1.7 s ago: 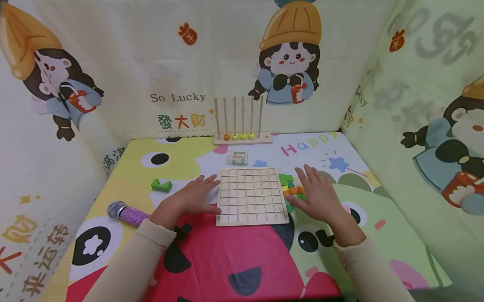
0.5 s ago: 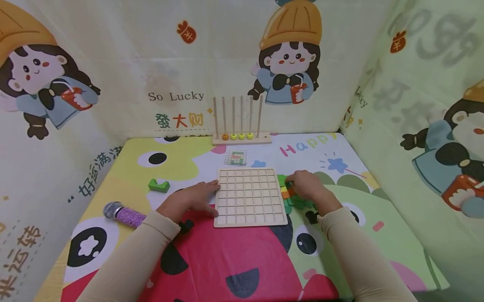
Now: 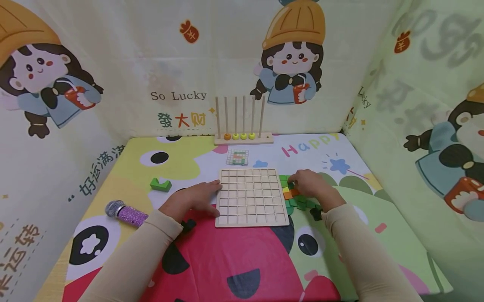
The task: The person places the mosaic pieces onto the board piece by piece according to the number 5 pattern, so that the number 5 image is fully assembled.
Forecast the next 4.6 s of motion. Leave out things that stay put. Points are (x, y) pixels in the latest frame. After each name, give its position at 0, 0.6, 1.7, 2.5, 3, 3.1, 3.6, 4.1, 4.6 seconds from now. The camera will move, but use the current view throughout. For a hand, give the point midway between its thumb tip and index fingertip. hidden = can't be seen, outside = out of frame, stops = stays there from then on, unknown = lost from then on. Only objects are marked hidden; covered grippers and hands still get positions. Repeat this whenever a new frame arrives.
dark green trapezoid tile: (290, 185) (293, 185) (282, 179) (254, 178) (241, 178) stops
right hand: (292, 186) (296, 187) (281, 180) (254, 177) (241, 177) (241, 178) (240, 179) (240, 180) (246, 179)

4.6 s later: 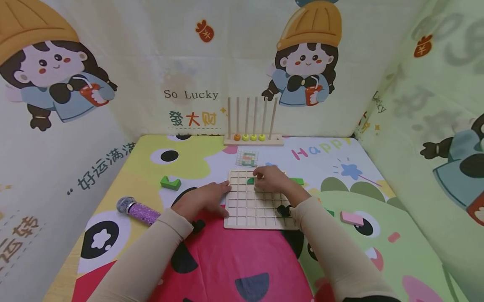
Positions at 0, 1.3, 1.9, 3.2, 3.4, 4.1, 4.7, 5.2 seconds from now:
orange square tile: hidden (301, 192) (299, 194) (271, 185) (266, 185) (252, 187) stops
right hand: (256, 180) (297, 199) (298, 199) (271, 184) (267, 185) (253, 186) stops

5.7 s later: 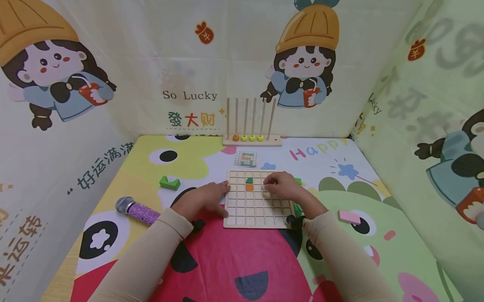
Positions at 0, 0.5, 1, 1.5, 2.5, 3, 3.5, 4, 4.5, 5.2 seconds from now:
orange square tile: (302, 197) (302, 197) (302, 197) (302, 197) (301, 197) (287, 191) (260, 191) (249, 194) stops
right hand: (264, 186) (290, 190) (300, 198) (301, 200) (302, 197) (288, 192) (261, 192) (251, 194) stops

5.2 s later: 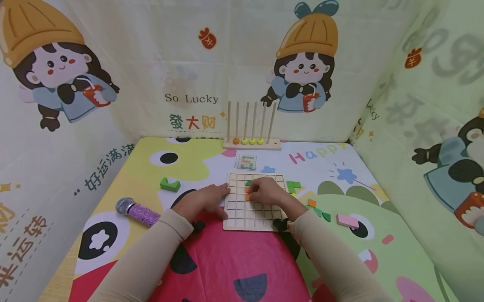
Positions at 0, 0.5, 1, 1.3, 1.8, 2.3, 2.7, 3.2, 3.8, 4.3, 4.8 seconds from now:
orange square tile: (312, 203) (312, 203) (312, 203) (312, 203) (312, 203) (312, 203) (312, 202) (311, 202) (294, 198) (275, 194) (260, 196)
right hand: (248, 196) (261, 196) (285, 196) (298, 198) (311, 203) (312, 205) (312, 205) (310, 204) (295, 197) (276, 195) (260, 197)

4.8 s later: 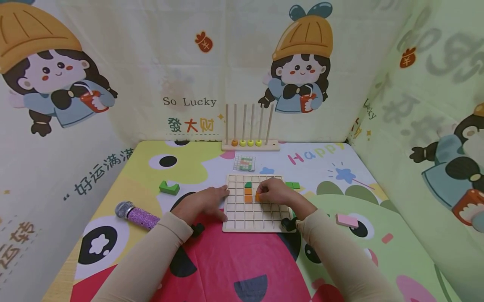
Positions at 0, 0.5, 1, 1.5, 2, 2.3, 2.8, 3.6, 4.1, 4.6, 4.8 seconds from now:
orange square tile: (294, 203) (294, 203) (294, 203) (294, 203) (294, 203) (294, 203) (293, 204) (294, 203) (294, 203) (292, 198) (283, 198)
right hand: (259, 198) (256, 198) (255, 198) (266, 196) (284, 197) (293, 202) (294, 206) (295, 206) (295, 206) (292, 200) (285, 199)

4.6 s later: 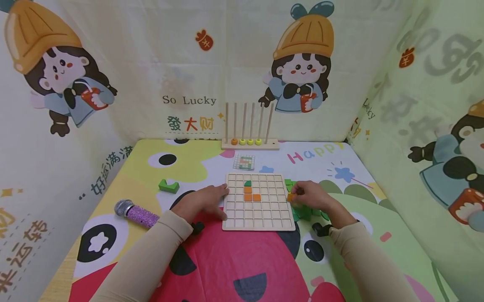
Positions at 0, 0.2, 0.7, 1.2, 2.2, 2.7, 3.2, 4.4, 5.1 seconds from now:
orange square tile: (291, 197) (282, 197) (267, 196) stops
light green square tile: (296, 184) (296, 184) (296, 184) (296, 184) (296, 184) (296, 184) (296, 184) (296, 184) (278, 183)
right hand: (292, 198) (284, 198) (268, 196) (266, 197) (264, 198) (278, 190) (294, 184) (298, 187) (279, 182)

